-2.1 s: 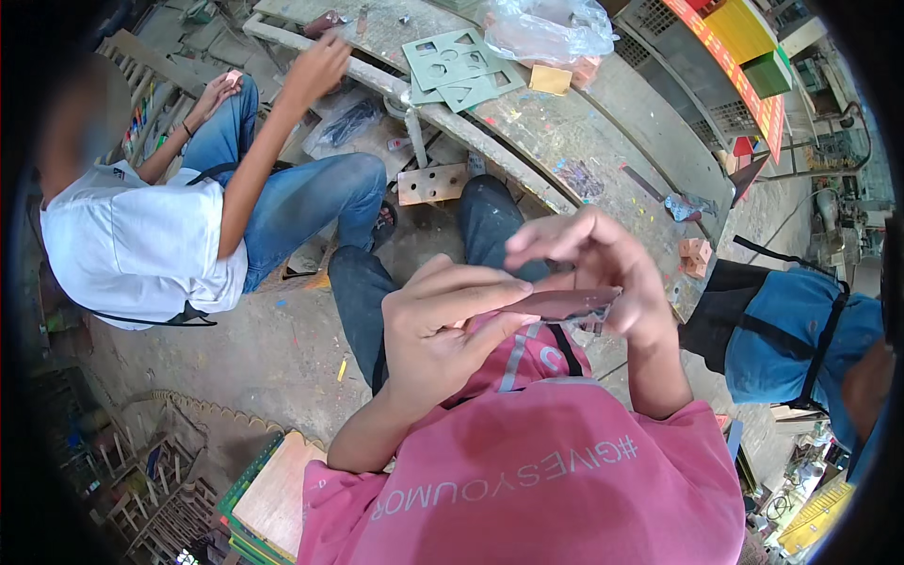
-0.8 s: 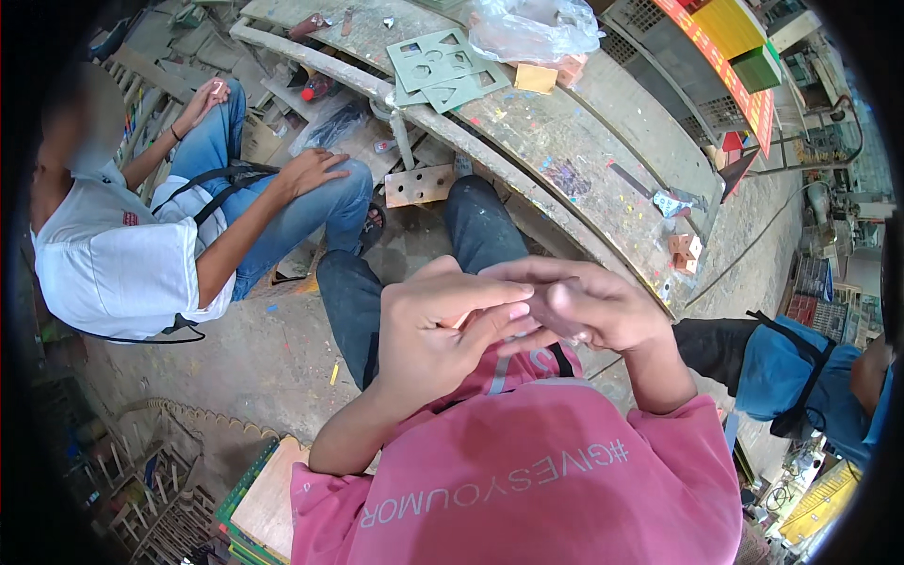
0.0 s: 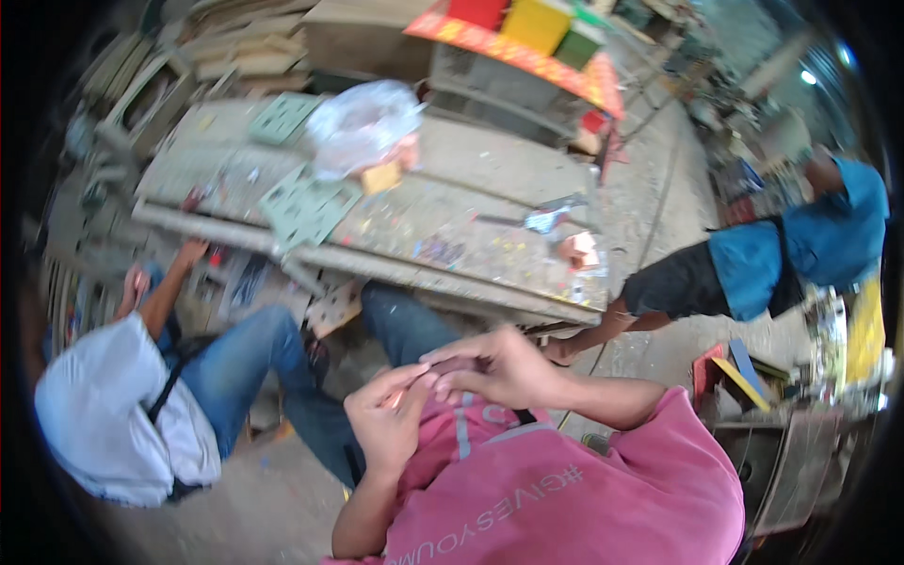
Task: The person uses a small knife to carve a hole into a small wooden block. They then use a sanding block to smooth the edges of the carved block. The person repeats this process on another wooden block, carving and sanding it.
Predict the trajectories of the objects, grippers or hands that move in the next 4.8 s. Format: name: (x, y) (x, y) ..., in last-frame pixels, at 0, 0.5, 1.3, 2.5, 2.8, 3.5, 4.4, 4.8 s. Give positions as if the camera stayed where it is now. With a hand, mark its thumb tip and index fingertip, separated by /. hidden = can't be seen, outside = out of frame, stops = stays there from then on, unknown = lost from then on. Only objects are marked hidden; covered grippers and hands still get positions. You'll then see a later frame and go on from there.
small peach wooden block with holes: (394, 400) (384, 420) (382, 401) (427, 352) (431, 355) (432, 373) (444, 353) (420, 342)
folded dark red sandpaper: (459, 366) (421, 403) hidden (475, 341) (486, 340) (468, 339) (498, 330) (539, 294)
left hand: (428, 379)/(422, 367) (391, 397)/(386, 374) (407, 379)/(407, 360) (432, 357)/(418, 333) (438, 371)/(421, 330) (436, 375)/(433, 361) (445, 360)/(432, 336) (437, 369)/(399, 335)
right hand: (450, 379)/(424, 362) (418, 420)/(424, 407) (442, 396)/(435, 411) (466, 349)/(461, 346) (475, 349)/(466, 340) (449, 355)/(460, 362) (470, 343)/(460, 334) (520, 294)/(512, 303)

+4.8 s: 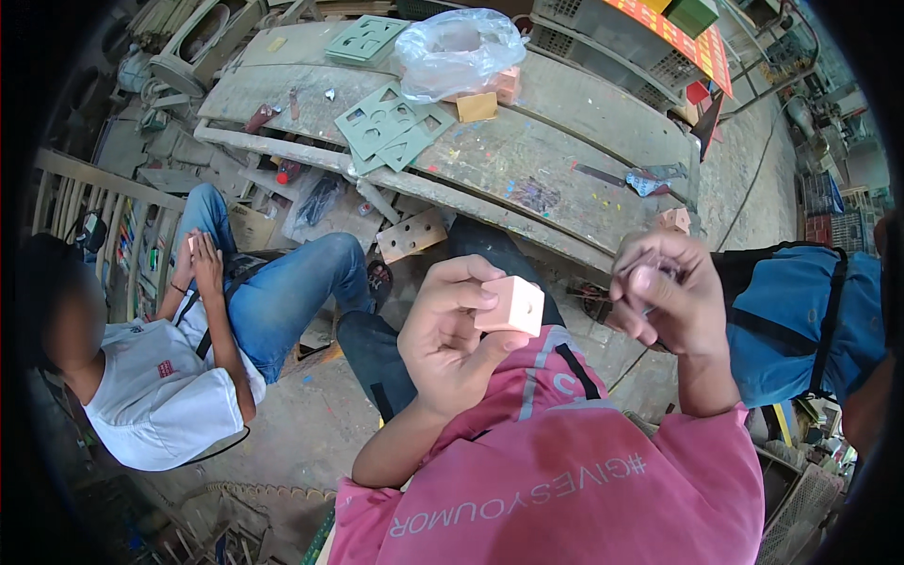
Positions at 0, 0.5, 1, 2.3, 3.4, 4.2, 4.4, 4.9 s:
small peach wooden block with holes: (510, 307) (521, 315) (506, 323) (498, 302) (540, 311) (518, 316) (499, 298) (514, 305)
folded dark red sandpaper: (653, 280) (557, 323) (547, 312) (599, 297) (607, 315) (578, 309) (613, 285) (603, 322)
left hand: (523, 340)/(486, 295) (532, 350)/(501, 308) (518, 333)/(499, 286) (512, 325)/(482, 280) (541, 346)/(516, 295) (533, 338)/(508, 280) (508, 336)/(468, 259) (494, 327)/(482, 282)
right hand: (633, 274)/(620, 282) (589, 330)/(577, 310) (559, 330)/(557, 324) (569, 304)/(564, 293) (596, 323)/(593, 305) (553, 342)/(545, 327) (567, 291)/(565, 297) (571, 338)/(578, 310)

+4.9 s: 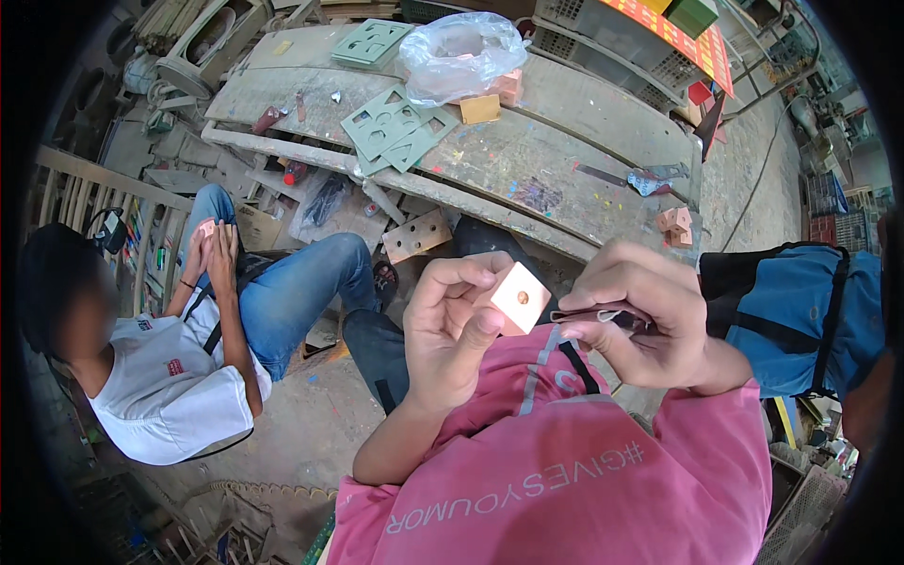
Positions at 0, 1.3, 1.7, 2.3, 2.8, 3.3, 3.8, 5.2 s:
small peach wooden block with holes: (514, 298) (501, 309) (506, 308) (504, 324) (497, 307) (499, 330) (514, 324) (506, 302)
folded dark red sandpaper: (600, 314) (591, 296) (581, 297) (570, 295) (562, 293) (611, 304) (583, 326) (619, 275)
left hand: (495, 318)/(484, 276) (504, 340)/(491, 300) (497, 335)/(473, 292) (512, 340)/(501, 298) (497, 316)/(482, 289) (505, 344)/(484, 301) (527, 347)/(501, 286) (466, 308)/(491, 279)
right hand: (569, 329)/(576, 302) (575, 302)/(567, 302) (562, 316)/(555, 300) (561, 338)/(560, 322) (541, 302)/(550, 316) (587, 319)/(585, 314) (557, 340)/(553, 322) (607, 268)/(603, 259)

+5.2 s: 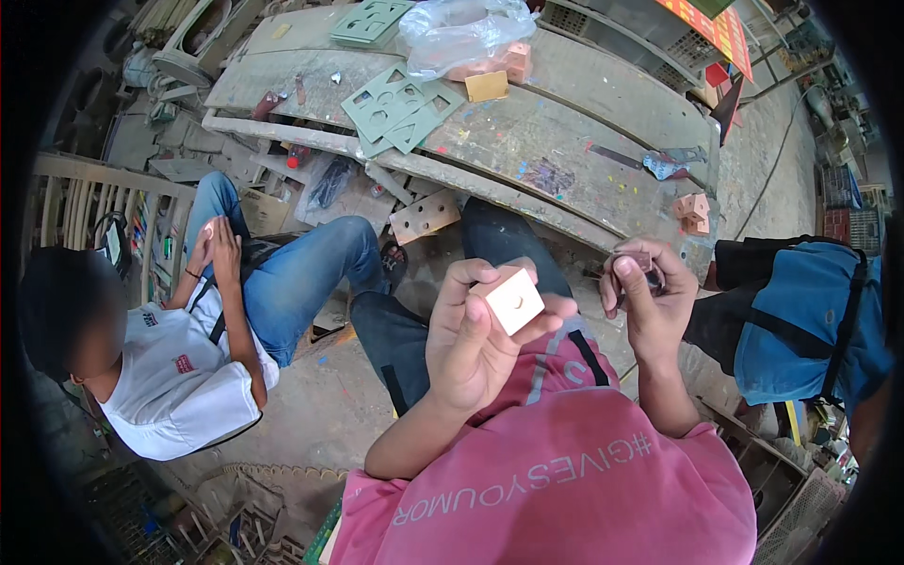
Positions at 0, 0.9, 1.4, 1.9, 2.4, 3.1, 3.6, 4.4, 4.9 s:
small peach wooden block with holes: (508, 299) (520, 323) (526, 369) (519, 323) (533, 335) (539, 319) (530, 329) (527, 317) (535, 322)
folded dark red sandpaper: (633, 268) (589, 313) (563, 353) (613, 287) (635, 303) (619, 320) (604, 322) (604, 282) (592, 310)
left hand: (465, 305)/(493, 273) (541, 354)/(511, 284) (526, 330)/(549, 338) (500, 347)/(495, 270) (496, 341)/(515, 307) (513, 335)/(533, 264) (534, 359)/(521, 290) (526, 333)/(520, 291) (531, 334)/(534, 305)
right hand: (620, 261)/(617, 250) (572, 327)/(566, 304) (575, 382)/(595, 369) (581, 315)/(588, 313) (607, 320)/(607, 312) (586, 336)/(585, 325) (579, 344)/(579, 330) (576, 303)/(582, 304) (566, 329)/(574, 324)

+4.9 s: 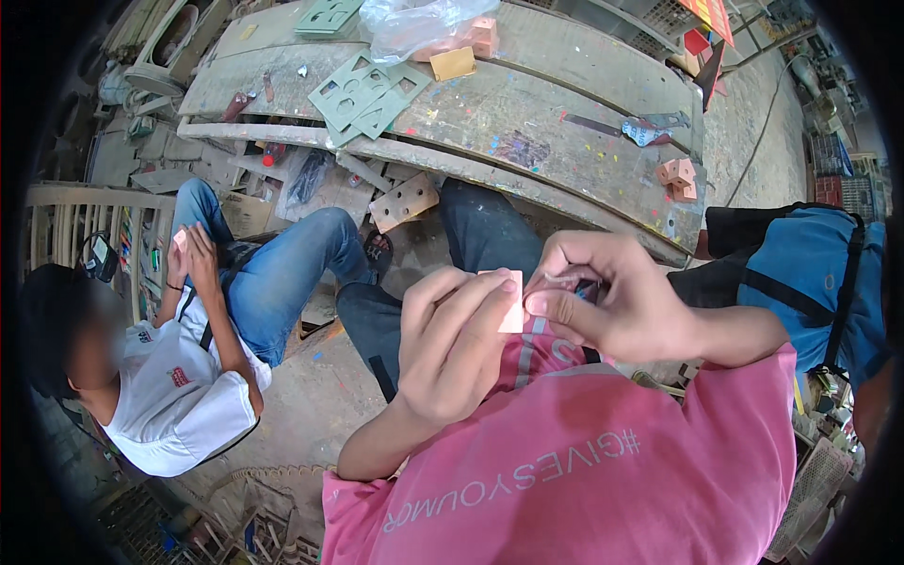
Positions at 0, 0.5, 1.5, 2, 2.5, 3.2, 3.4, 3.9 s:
small peach wooden block with holes: (507, 301) (493, 317) (488, 289) (487, 299) (481, 292) (449, 225) (448, 222) (474, 231)
folded dark red sandpaper: (562, 284) (567, 286) (578, 290) (553, 281) (530, 157) (510, 83) stops
left hand: (505, 315)/(502, 283) (505, 326)/(497, 285) (443, 299)/(479, 277) (503, 317)/(479, 265) (481, 291)/(488, 268) (410, 203)/(473, 187) (424, 199)/(482, 184) (448, 211)/(489, 189)
right hand: (542, 307)/(550, 301) (537, 316)/(552, 311) (552, 293)/(556, 277) (522, 304)/(533, 300) (524, 310)/(526, 296) (504, 103)/(510, 74) (492, 110)/(498, 68) (503, 271)/(498, 197)

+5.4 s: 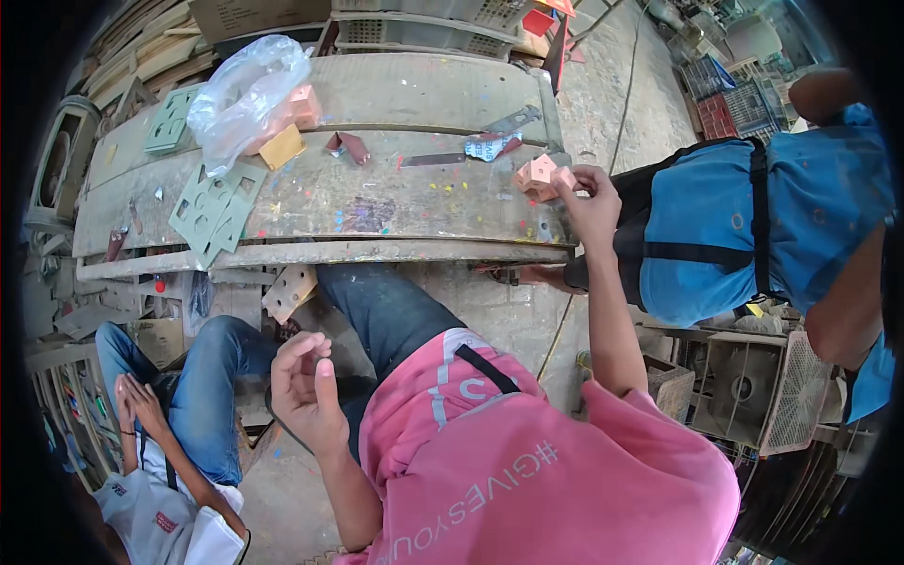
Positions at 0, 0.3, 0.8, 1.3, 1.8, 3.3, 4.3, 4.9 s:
small peach wooden block with holes: (562, 178) (536, 170) stops
small peach wooden block with holes: (541, 169) (541, 169) (530, 174) (555, 180) (336, 337) (341, 387) (344, 400) (357, 405)
yellow sanding block: (281, 147) (281, 147) (281, 147) (281, 147) (281, 147) (335, 374) (331, 385) (346, 385)
left hand: (326, 360)/(310, 341) (318, 361)/(304, 343) (317, 362)/(312, 349) (332, 361)/(328, 348) (343, 354)/(323, 319) (337, 407)/(316, 355) (337, 425)/(321, 370) (348, 433)/(324, 378)
right hand: (558, 180)/(574, 171) (578, 174)/(583, 170) (530, 212)/(521, 178) (554, 197)/(555, 163) (348, 271)/(330, 217) (361, 383)/(323, 396) (355, 399)/(329, 416) (357, 409)/(349, 422)

